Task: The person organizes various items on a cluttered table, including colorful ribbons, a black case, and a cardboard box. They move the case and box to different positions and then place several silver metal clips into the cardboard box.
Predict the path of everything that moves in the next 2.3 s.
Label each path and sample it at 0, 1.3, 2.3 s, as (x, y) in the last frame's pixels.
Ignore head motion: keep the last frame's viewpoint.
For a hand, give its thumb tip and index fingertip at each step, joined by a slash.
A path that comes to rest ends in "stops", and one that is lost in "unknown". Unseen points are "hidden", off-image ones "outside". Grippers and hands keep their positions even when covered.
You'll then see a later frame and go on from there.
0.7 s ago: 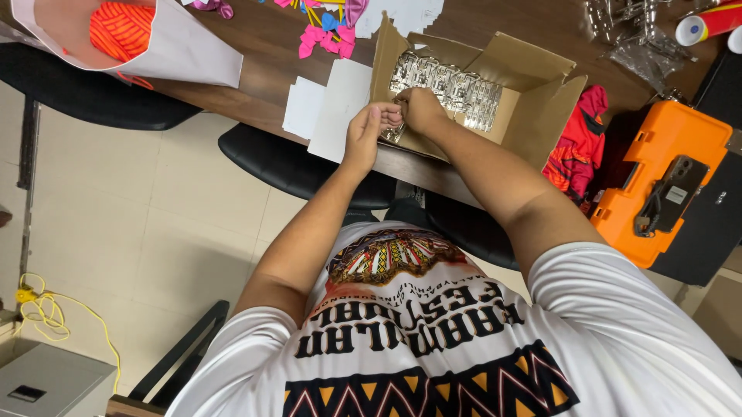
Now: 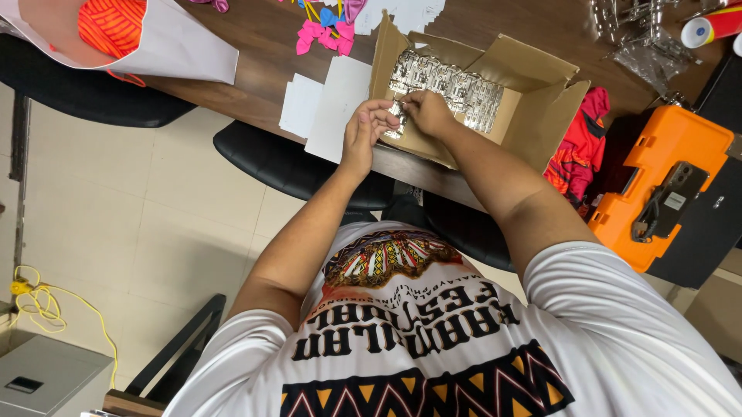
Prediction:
silver metal clip: (395, 119) (390, 114) (431, 147)
left hand: (361, 109)/(388, 104) (357, 112)/(385, 105) (500, 176)/(510, 170)
right hand: (406, 107)/(402, 103) (396, 100)/(397, 99) (530, 193)/(531, 181)

